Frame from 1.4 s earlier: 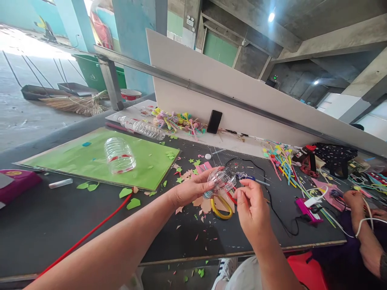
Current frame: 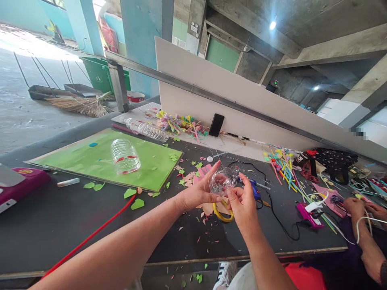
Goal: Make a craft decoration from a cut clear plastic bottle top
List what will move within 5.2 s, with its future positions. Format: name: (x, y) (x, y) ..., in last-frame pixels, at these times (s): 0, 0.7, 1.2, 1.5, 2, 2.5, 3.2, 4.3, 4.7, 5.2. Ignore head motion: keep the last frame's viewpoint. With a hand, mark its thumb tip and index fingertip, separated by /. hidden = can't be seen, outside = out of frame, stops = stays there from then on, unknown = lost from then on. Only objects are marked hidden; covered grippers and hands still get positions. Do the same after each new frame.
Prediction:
cut clear plastic bottle top: (222, 182) (219, 187) (221, 185) (218, 183) (222, 185) (225, 183) (218, 179) (217, 173) (217, 173) (221, 182)
left hand: (222, 200)/(218, 162) (222, 204)/(218, 162) (209, 187)/(214, 154) (207, 172)/(212, 166) (216, 173)/(219, 172) (222, 198)/(227, 166) (211, 194)/(219, 180) (216, 187)/(214, 167) (216, 186)/(215, 165) (218, 196)/(220, 174)
right hand: (229, 188)/(238, 173) (229, 190)/(229, 173) (230, 189)/(232, 172) (228, 191)/(231, 173) (229, 190)/(231, 174) (234, 187)/(236, 173) (224, 194)/(228, 181) (222, 202)/(216, 195) (225, 202)/(220, 198) (230, 203)/(228, 206)

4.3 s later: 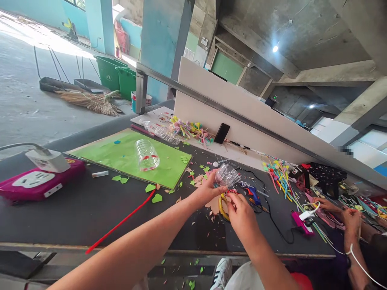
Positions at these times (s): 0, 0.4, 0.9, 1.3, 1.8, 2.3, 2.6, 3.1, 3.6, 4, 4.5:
cut clear plastic bottle top: (227, 176) (228, 176) (232, 185) (234, 189) (237, 193) (239, 199) (238, 197) (239, 198) (237, 195) (238, 195) (239, 201)
left hand: (229, 188)/(225, 171) (228, 187)/(226, 169) (229, 196)/(230, 178) (232, 200)/(233, 185) (232, 203)/(238, 188) (231, 201)/(239, 190) (230, 198)/(238, 188) (230, 197)/(238, 187) (230, 203)/(239, 187) (231, 201)/(238, 187) (232, 209)/(241, 192)
right hand: (231, 203)/(225, 196) (234, 202)/(229, 198) (240, 202)/(238, 205) (243, 196)/(242, 199) (246, 189)/(247, 191) (243, 191)/(244, 193) (243, 191)/(244, 193) (242, 189)/(242, 190) (242, 188)/(241, 193) (247, 188)/(247, 189) (253, 189)/(252, 188)

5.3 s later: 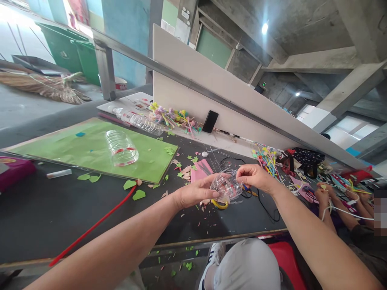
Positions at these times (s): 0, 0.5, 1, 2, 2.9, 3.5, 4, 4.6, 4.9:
left hand: (219, 196)/(229, 177) (221, 200)/(229, 176) (222, 206)/(231, 185) (221, 203)/(231, 184) (223, 199)/(227, 176) (222, 205)/(228, 175) (222, 208)/(228, 179) (223, 207)/(225, 181) (223, 201)/(222, 177)
right hand: (236, 180)/(238, 180) (237, 185)/(237, 186) (235, 181)/(235, 184) (241, 179)/(239, 181) (236, 180)/(236, 182) (228, 183)/(236, 186) (225, 185)/(233, 190) (235, 181)/(234, 182) (244, 181)/(239, 178)

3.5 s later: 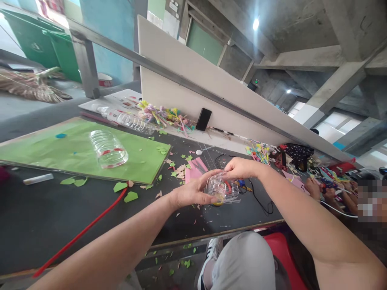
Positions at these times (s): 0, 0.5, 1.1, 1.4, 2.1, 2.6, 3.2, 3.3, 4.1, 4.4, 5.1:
cut clear plastic bottle top: (222, 188) (222, 188) (221, 187) (220, 183) (218, 178) (217, 177) (212, 173) (213, 173) (222, 175) (226, 177) (218, 178)
left hand: (217, 201)/(222, 172) (217, 204)/(222, 176) (217, 203)/(219, 178) (218, 198)/(216, 175) (216, 191)/(213, 170) (215, 188)/(213, 167) (215, 188)/(213, 162) (215, 189)/(214, 162) (223, 188)/(220, 156) (215, 185)/(218, 157) (214, 163)/(215, 164)
right hand: (222, 180)/(230, 183) (219, 182)/(227, 187) (229, 178)/(229, 178) (238, 177)/(233, 175) (235, 178)/(230, 166) (225, 177)/(227, 153) (222, 173)/(214, 147) (223, 173)/(215, 146) (224, 187)/(224, 160) (223, 184)/(225, 166) (213, 192)/(221, 169)

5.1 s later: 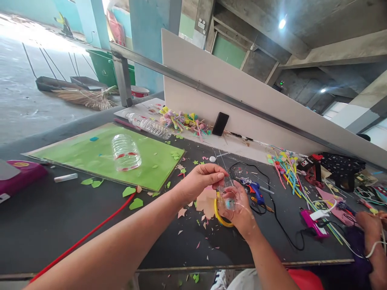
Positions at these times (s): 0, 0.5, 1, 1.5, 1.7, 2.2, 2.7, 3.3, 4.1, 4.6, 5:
cut clear plastic bottle top: (228, 195) (237, 197) (237, 197) (235, 192) (236, 194) (240, 192) (227, 195) (243, 189) (236, 187) (239, 182) (234, 186)
left hand: (224, 177)/(225, 177) (233, 197)/(233, 198) (235, 194)/(235, 194) (228, 182)/(233, 178) (230, 186)/(236, 181) (231, 189)/(234, 191) (225, 180)/(230, 172) (207, 166)/(208, 161) (230, 194)/(227, 183) unknown
right hand: (222, 211)/(234, 183) (229, 204)/(243, 180) (225, 209)/(240, 180) (229, 205)/(242, 179) (227, 203)/(241, 178) (229, 200)/(235, 187) (219, 206)/(225, 189) (232, 202)/(236, 188) (233, 202)/(233, 187) (237, 198)/(238, 186) (236, 208)/(235, 190)

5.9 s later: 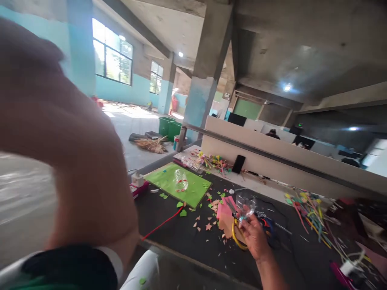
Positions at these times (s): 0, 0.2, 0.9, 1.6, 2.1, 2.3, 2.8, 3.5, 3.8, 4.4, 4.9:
cut clear plastic bottle top: (246, 206) (245, 209) (241, 211) (243, 215) (242, 213) (241, 215) (241, 217) (242, 218) (241, 217) (240, 216) (237, 218)

